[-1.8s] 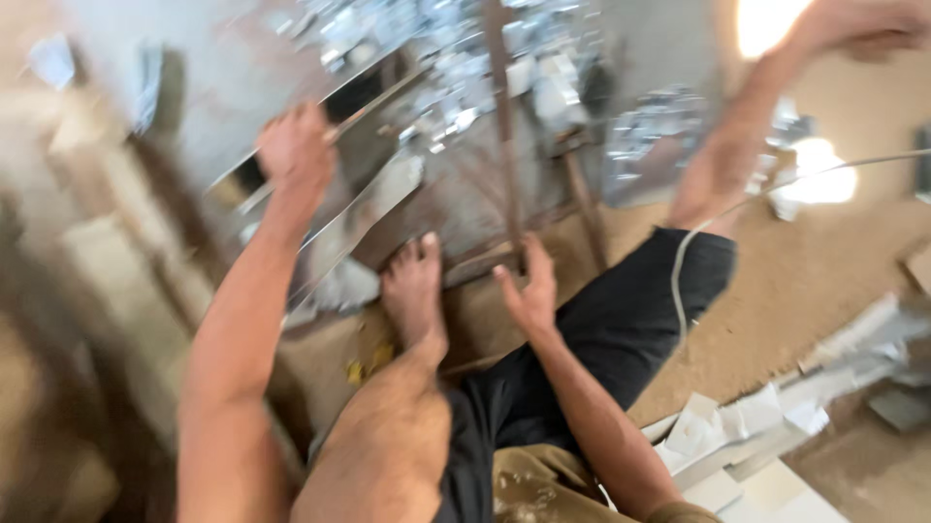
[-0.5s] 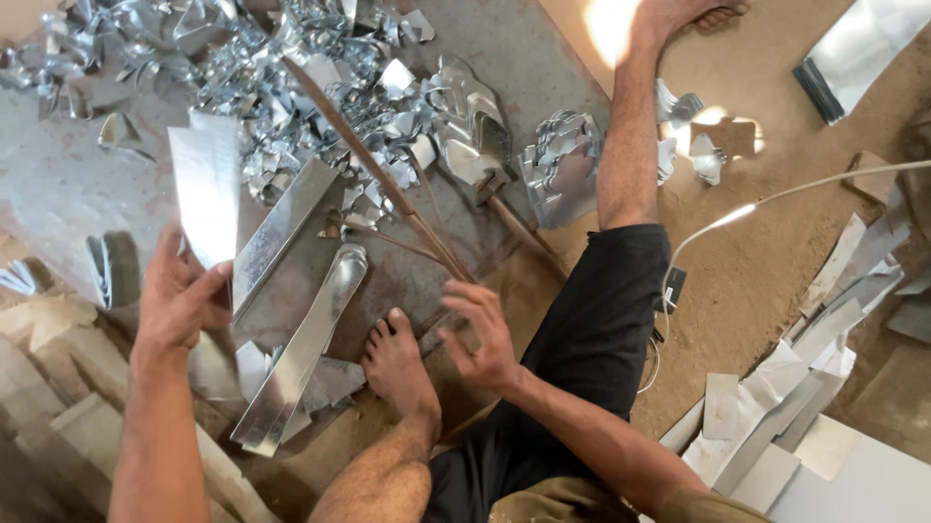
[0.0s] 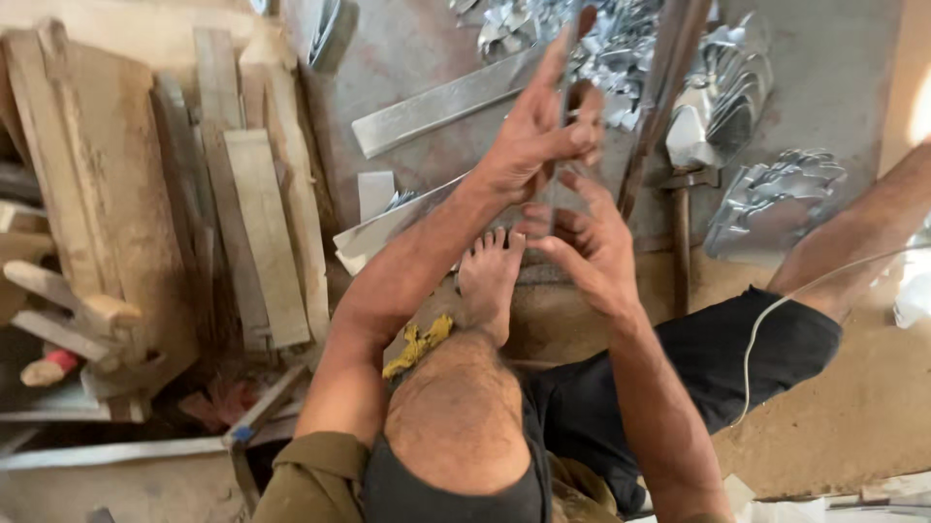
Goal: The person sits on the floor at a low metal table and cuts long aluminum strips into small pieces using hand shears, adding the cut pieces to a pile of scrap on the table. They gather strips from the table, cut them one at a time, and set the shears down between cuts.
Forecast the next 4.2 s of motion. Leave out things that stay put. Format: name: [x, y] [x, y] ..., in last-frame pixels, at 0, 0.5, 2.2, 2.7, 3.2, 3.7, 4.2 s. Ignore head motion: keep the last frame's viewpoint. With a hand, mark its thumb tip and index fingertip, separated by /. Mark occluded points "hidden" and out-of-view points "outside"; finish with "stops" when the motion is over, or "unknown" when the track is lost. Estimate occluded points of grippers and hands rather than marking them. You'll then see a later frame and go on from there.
long rusty metal shears: [662, 94] [662, 94] [662, 94] [662, 94] [662, 94] [642, 142] [635, 155]
bunch of aluminum strips: [561, 116] [566, 139] [586, 13] outside [636, 36] [547, 150] [553, 151]
left hand: [590, 141]/[580, 23] [593, 144]/[580, 41] outside unknown
right hand: [544, 243]/[565, 173] [551, 251]/[568, 179] [565, 117]/[605, 55] outside [610, 127]/[718, 64] [567, 320]/[570, 319] [565, 326]/[562, 328]

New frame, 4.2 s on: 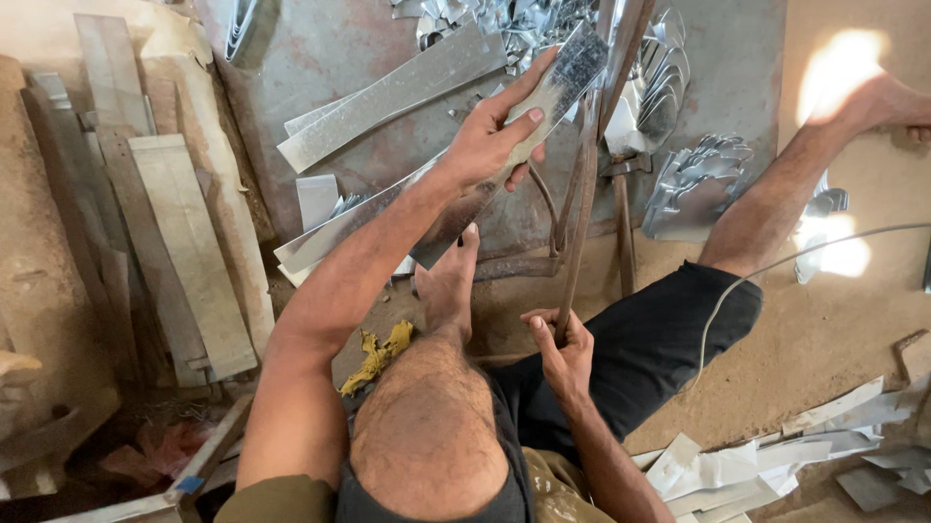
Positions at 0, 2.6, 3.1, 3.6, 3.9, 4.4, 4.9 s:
bunch of aluminum strips: [512, 145] hidden hidden [392, 101] [385, 216] [359, 224] [359, 224]
right hand: [535, 318]/[532, 320] [549, 305]/[535, 299] [547, 308]/[542, 294] [549, 282]/[587, 256] [545, 275]/[576, 249] [544, 274]/[570, 249] [542, 275]/[568, 250]

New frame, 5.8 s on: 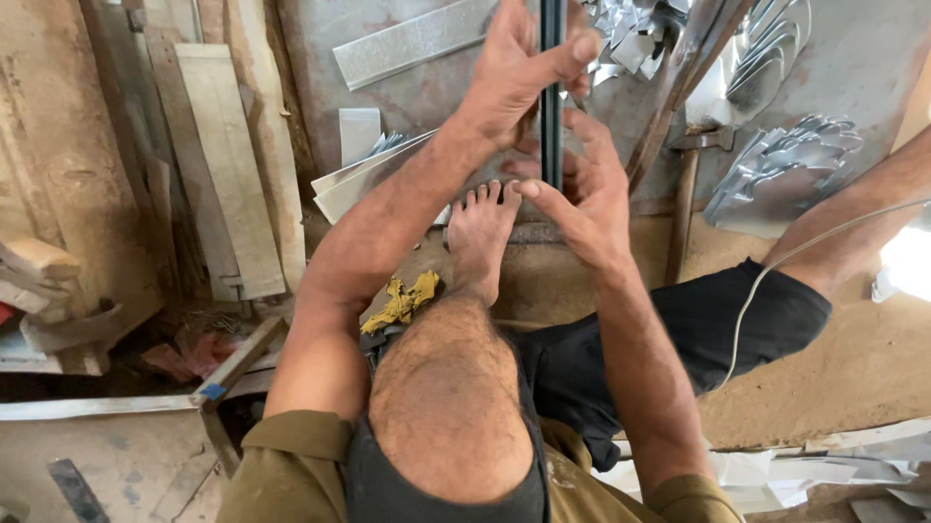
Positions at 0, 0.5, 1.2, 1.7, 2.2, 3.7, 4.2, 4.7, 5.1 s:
bunch of aluminum strips: [551, 87] [546, 113] [545, 106] [548, 105] [500, 22] hidden hidden outside [581, 73]
left hand: [588, 44]/[566, 10] [596, 71]/[592, 22] [585, 78]/[587, 28] [590, 75]/[580, 14] [513, 47]/[495, 6] outside unknown
right hand: [524, 187]/[557, 113] [545, 207]/[571, 121] [557, 190]/[575, 127] [557, 184]/[568, 127] [567, 194]/[585, 151] [596, 98]/[613, 72] outside [628, 66]/[758, 2] [559, 282]/[579, 270]

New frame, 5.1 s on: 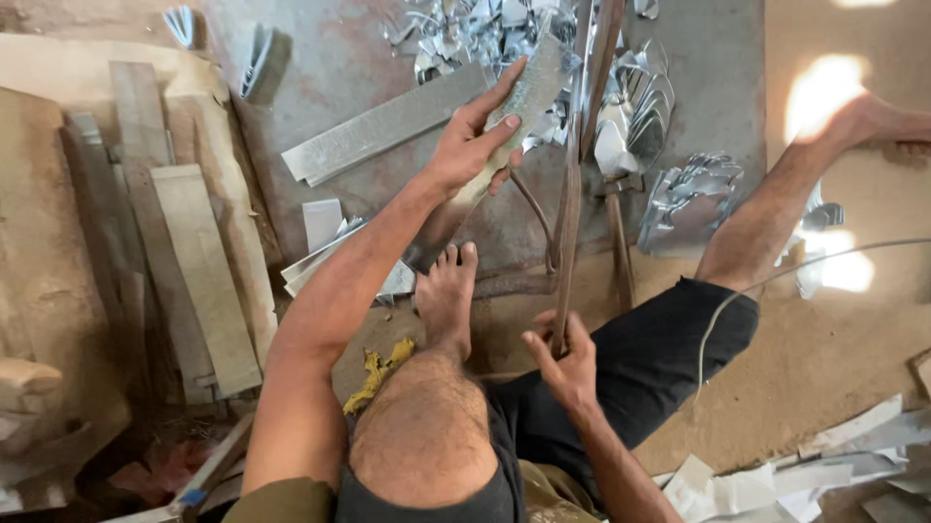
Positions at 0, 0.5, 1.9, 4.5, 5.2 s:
bunch of aluminum strips: [487, 157] [499, 173] [473, 127] [377, 228] [403, 227]
left hand: [519, 120]/[522, 57] [531, 143]/[537, 81] [522, 121]/[533, 66] [445, 209]/[433, 184] unknown
right hand: [528, 331]/[544, 317] [528, 342]/[528, 339] [543, 314]/[530, 309] [539, 299]/[580, 270] [541, 271]/[569, 246]

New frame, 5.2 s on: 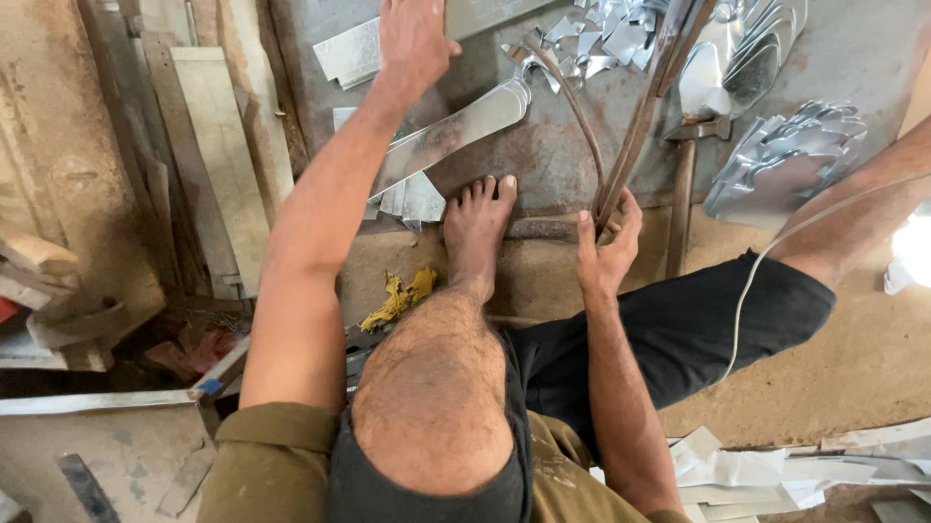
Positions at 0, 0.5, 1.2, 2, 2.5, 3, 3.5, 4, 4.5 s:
long rusty metal shears: [646, 99] [646, 99] [646, 99] [646, 99] [646, 99] [646, 99] [655, 70] [658, 76] [662, 87]
bunch of aluminum strips: [451, 20] [453, 20] [543, 91] [593, 34] outside outside [553, 69] [555, 90] [553, 78]
right hand: [584, 212]/[623, 188] [584, 213]/[623, 188] [524, 213]/[552, 131] [550, 163]/[569, 106] outside [622, 57]/outside [552, 280]/[558, 276] [559, 288]/[552, 287] [569, 264]/[575, 247]

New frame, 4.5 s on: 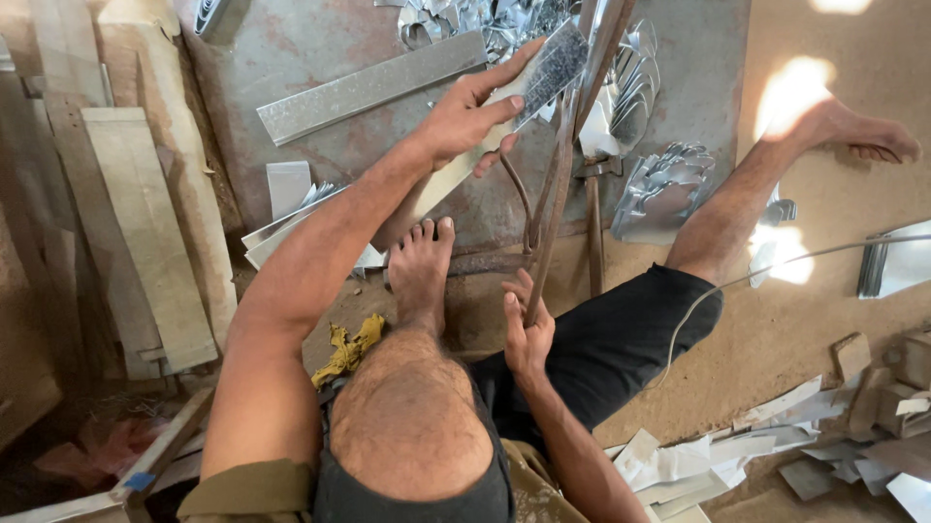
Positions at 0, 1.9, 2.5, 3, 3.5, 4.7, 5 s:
long rusty metal shears: [569, 138] [568, 155] [571, 167] [569, 168] [566, 150] stops
bunch of aluminum strips: [483, 134] hidden hidden hidden [356, 186] [380, 193] [380, 193]
right hand: [511, 294]/[514, 279] [518, 284]/[503, 285] [516, 295]/[511, 283] [510, 292]/[550, 263] [514, 269]/[554, 246] [512, 267]/[541, 243] [504, 266]/[529, 242]

